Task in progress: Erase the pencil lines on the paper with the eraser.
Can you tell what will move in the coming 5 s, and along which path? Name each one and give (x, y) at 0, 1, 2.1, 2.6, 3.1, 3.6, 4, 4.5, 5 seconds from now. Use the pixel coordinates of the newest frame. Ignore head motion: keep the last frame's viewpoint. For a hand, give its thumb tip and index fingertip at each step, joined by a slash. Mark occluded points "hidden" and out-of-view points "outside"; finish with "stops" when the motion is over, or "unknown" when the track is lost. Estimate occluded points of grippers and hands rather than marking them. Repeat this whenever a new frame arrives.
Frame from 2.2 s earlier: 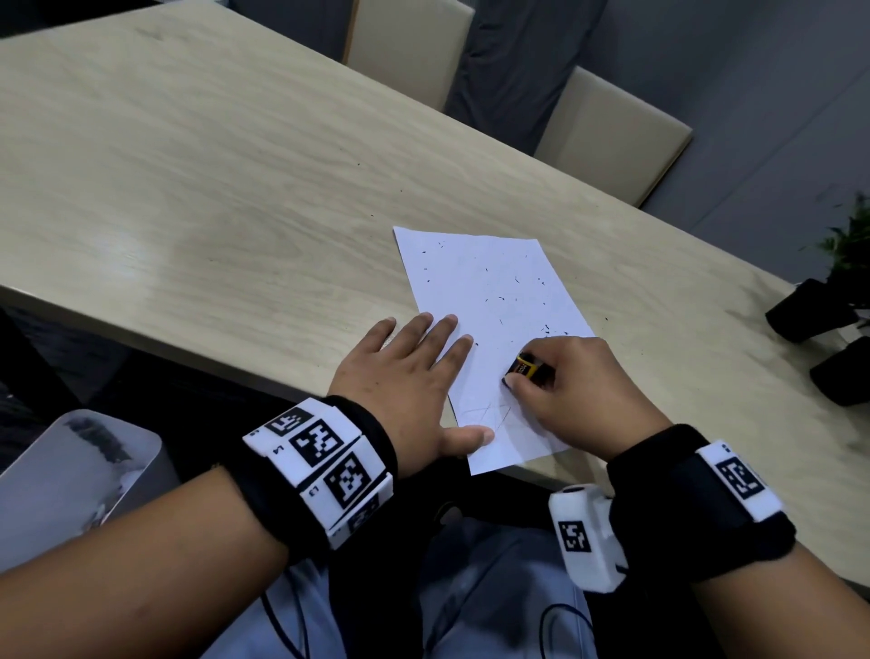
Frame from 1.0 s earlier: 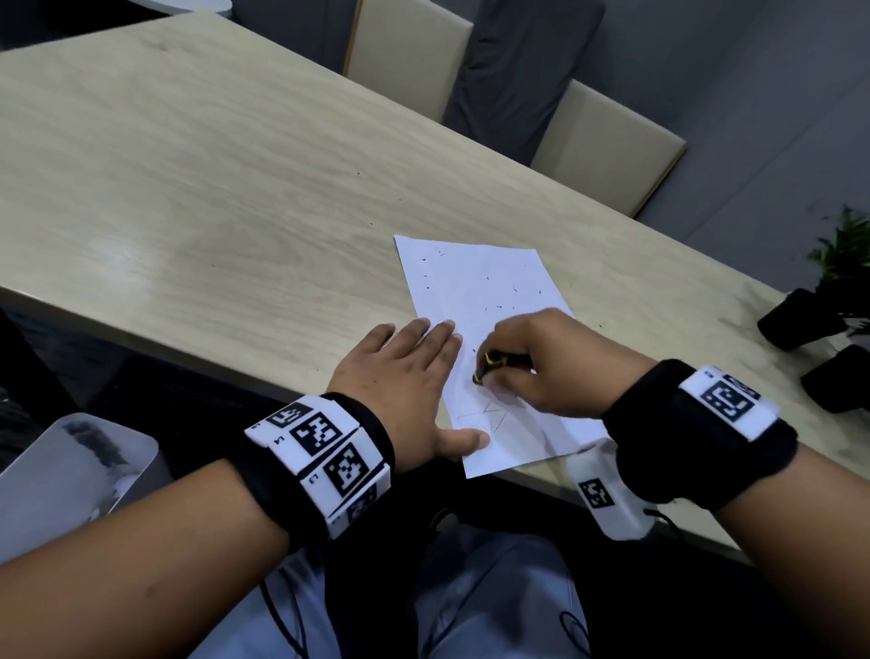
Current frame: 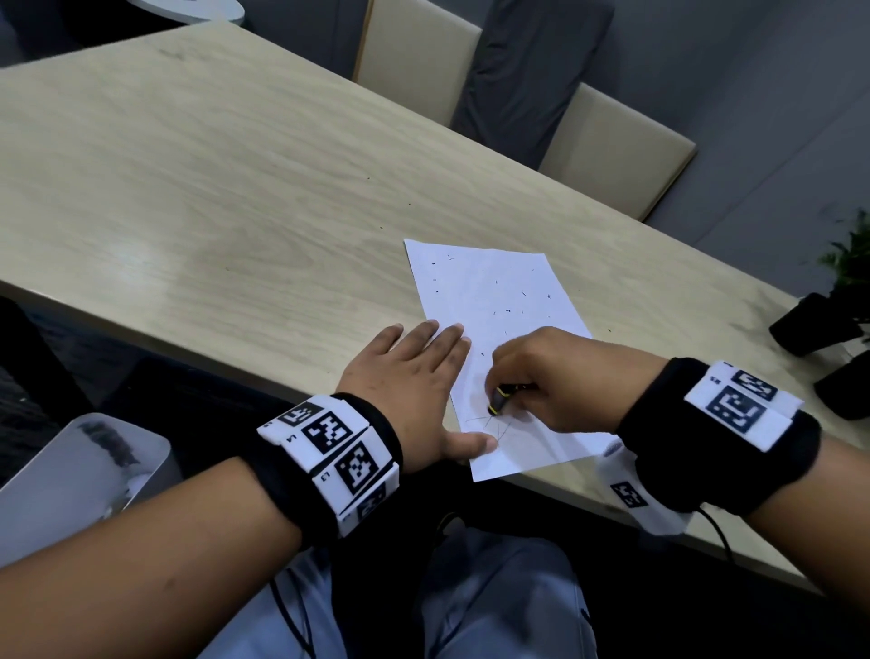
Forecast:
white sheet of paper: (504, 351) (502, 348) (503, 334) stops
eraser with yellow and black sleeve: (504, 395) (500, 364) (486, 373) (494, 408) (498, 358) (498, 366) (483, 381) (513, 391) (505, 385)
right hand: (510, 398)/(494, 410) (496, 374)/(487, 378) (486, 390)/(479, 395) (490, 420)/(484, 430) (492, 374)/(483, 379) (495, 375)/(488, 381) (486, 390)/(475, 396) (499, 396)/(524, 404) (499, 391)/(528, 406)

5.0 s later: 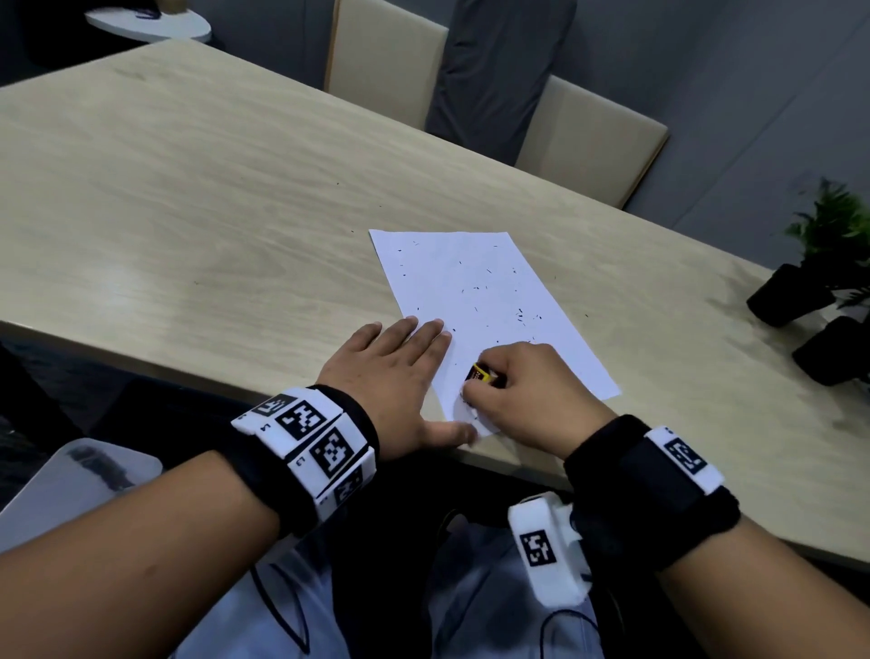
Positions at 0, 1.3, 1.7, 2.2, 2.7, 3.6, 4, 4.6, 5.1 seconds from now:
eraser with yellow and black sleeve: (481, 376) (495, 388) (476, 398) (549, 352) (515, 359) (526, 373) (532, 378) (512, 395) (487, 384)
left hand: (474, 424)/(449, 323) (475, 424)/(450, 322) (481, 426)/(452, 323) (482, 366)/(494, 314) (473, 385)/(485, 333) (474, 386)/(486, 332) (476, 385)/(486, 331) (465, 374)/(484, 327) (467, 373)/(487, 329)
right hand: (475, 383)/(505, 395) (482, 396)/(511, 409) (472, 405)/(501, 418) (535, 360)/(536, 361) (510, 373)/(495, 375) (525, 377)/(549, 389) (532, 386)/(543, 396) (511, 406)/(497, 412) (492, 403)/(472, 408)

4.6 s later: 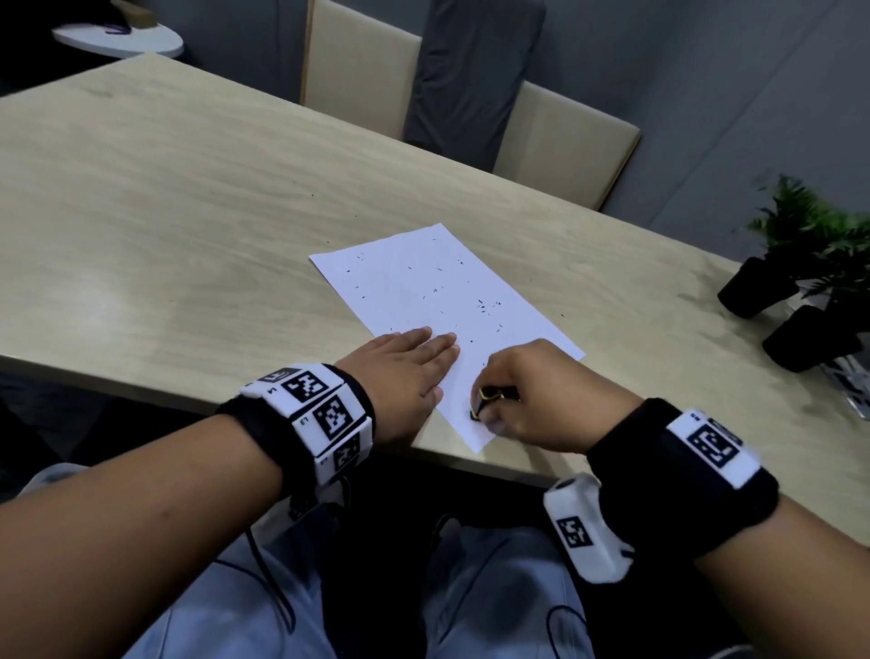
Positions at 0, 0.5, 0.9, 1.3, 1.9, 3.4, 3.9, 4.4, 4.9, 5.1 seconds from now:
eraser with yellow and black sleeve: (489, 397) (464, 388) (499, 371) (504, 418) (485, 362) (498, 353) (465, 364) (479, 330) (455, 323) (469, 308)
left hand: (444, 378)/(461, 331) (446, 377)/(464, 333) (455, 393)/(462, 335) (462, 404)/(459, 330) (466, 412)/(424, 317) (470, 415)/(442, 324) (471, 414)/(441, 322) (469, 413)/(441, 323) (468, 413)/(426, 318) (469, 413)/(426, 319)
right hand: (489, 407)/(476, 414) (470, 405)/(451, 411) (490, 379)/(481, 381) (496, 430)/(490, 432) (473, 370)/(487, 374) (487, 361)/(501, 367) (458, 376)/(472, 381) (472, 342)/(483, 347) (453, 335)/(464, 342) (464, 319)/(475, 326)

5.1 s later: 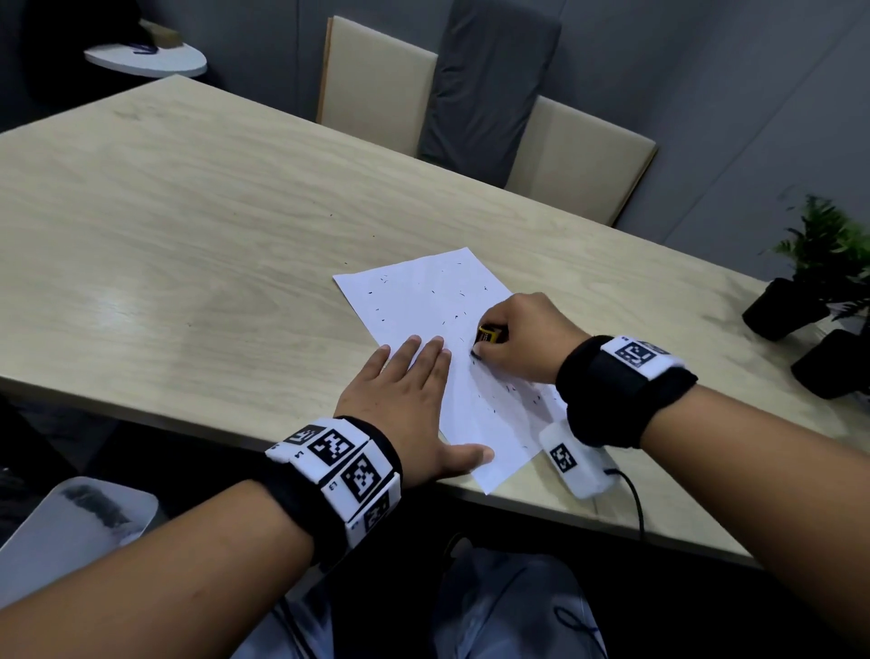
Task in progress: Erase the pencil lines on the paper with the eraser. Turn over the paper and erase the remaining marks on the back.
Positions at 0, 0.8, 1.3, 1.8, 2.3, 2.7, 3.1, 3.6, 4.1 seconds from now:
white sheet of paper: (465, 352) (464, 355) (462, 355) (464, 356) (463, 355) (462, 350) (454, 372) stops
eraser with yellow and black sleeve: (489, 336) (552, 318) (540, 350) (560, 347) (580, 360) (646, 359) (645, 391) (654, 390) (654, 390)
left hand: (488, 444)/(444, 344) (492, 438)/(446, 338) (508, 442)/(479, 352) (507, 444)/(479, 352) (506, 446)/(480, 353) (505, 445)/(476, 355) (540, 470)/(481, 380) (383, 371)/(316, 329) (385, 373)/(323, 329)
right hand: (482, 345)/(494, 351) (541, 328)/(544, 334) (532, 357)/(538, 365) (553, 360)/(556, 365) (568, 370)/(576, 378) (638, 365)/(635, 375) (631, 405)/(648, 377) (514, 413)/(555, 431) (516, 409)/(567, 421)

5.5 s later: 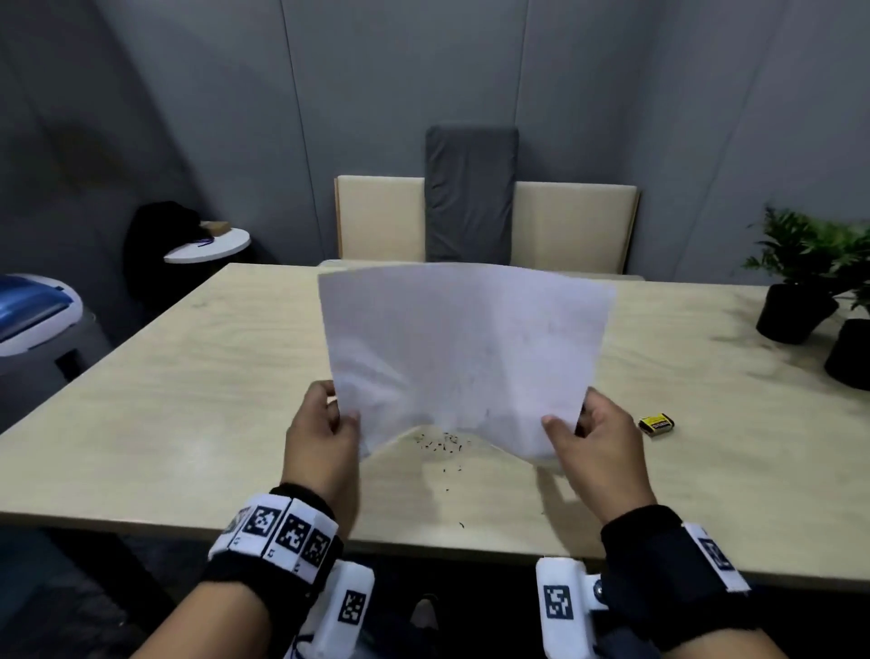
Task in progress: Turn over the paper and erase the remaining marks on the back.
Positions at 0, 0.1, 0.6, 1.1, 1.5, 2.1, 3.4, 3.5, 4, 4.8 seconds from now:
white sheet of paper: (462, 356) (463, 361) (469, 352) (486, 378) (490, 450) (488, 448) (476, 448) stops
eraser with yellow and black sleeve: (657, 425) (657, 425) (657, 425) (657, 425) (657, 425) hidden (485, 467) (487, 466) (497, 458) (534, 454)
left hand: (347, 414)/(353, 398) (345, 414)/(352, 401) (354, 415)/(362, 405) (365, 423)/(365, 386) (385, 481)/(390, 473) (486, 498)/(466, 438) (501, 506)/(457, 420) stops
right hand: (548, 417)/(550, 413) (555, 415)/(563, 422) (557, 422)/(566, 431) (599, 432)/(612, 440) (606, 476)/(632, 481) (650, 422)/(651, 424) (483, 480)/(473, 482) (488, 471)/(479, 474) (492, 471)/(485, 474) (532, 468)/(538, 470)

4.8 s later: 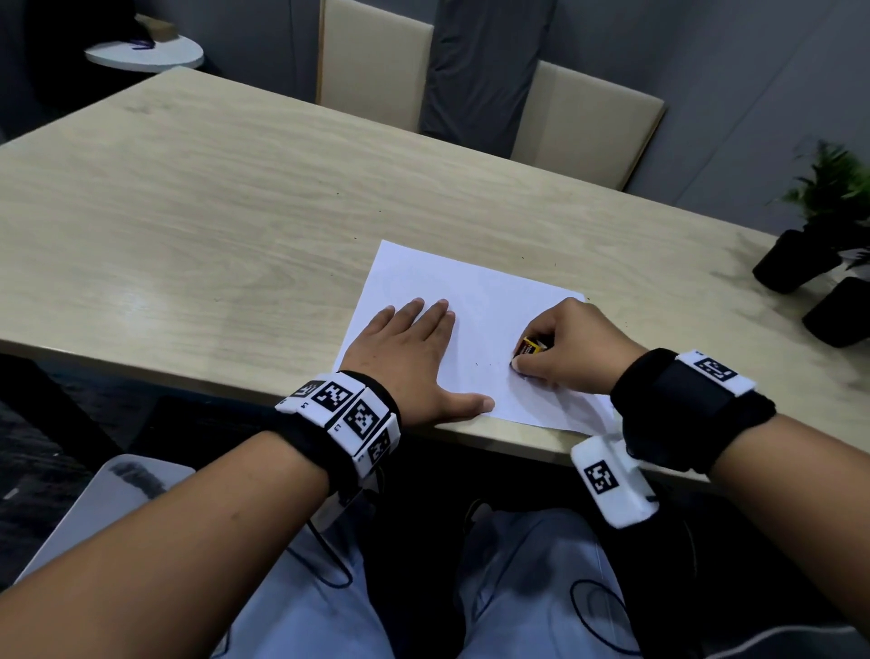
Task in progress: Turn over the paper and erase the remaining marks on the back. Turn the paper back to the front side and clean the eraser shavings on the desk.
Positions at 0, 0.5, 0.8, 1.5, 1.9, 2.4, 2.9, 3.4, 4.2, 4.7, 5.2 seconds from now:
white sheet of paper: (472, 338) (473, 338) (473, 338) (477, 337) (476, 337) (476, 337) (477, 337) (483, 337) (483, 337) (531, 215) (505, 239)
eraser with yellow and black sleeve: (530, 349) (557, 356) (563, 362) (552, 380) (575, 398) (574, 403) (537, 384) (655, 316) (661, 358) hidden hidden
left hand: (490, 396)/(452, 302) (491, 396)/(453, 302) (490, 396)/(452, 302) (491, 397)/(453, 302) (492, 397)/(453, 303) (491, 395)/(452, 303) (489, 396)/(451, 303) (482, 372)/(446, 303) (432, 366)/(362, 323) (371, 231)/(370, 226) (353, 294)/(358, 293)
right hand: (526, 362)/(531, 365) (550, 371)/(553, 377) (560, 378)/(563, 386) (557, 401)/(563, 406) (576, 416)/(576, 422) (567, 422)/(569, 425) (534, 397)/(541, 404) (659, 320)/(660, 325) (565, 388)/(597, 388) (640, 281)/(647, 284) (592, 322)/(595, 327)

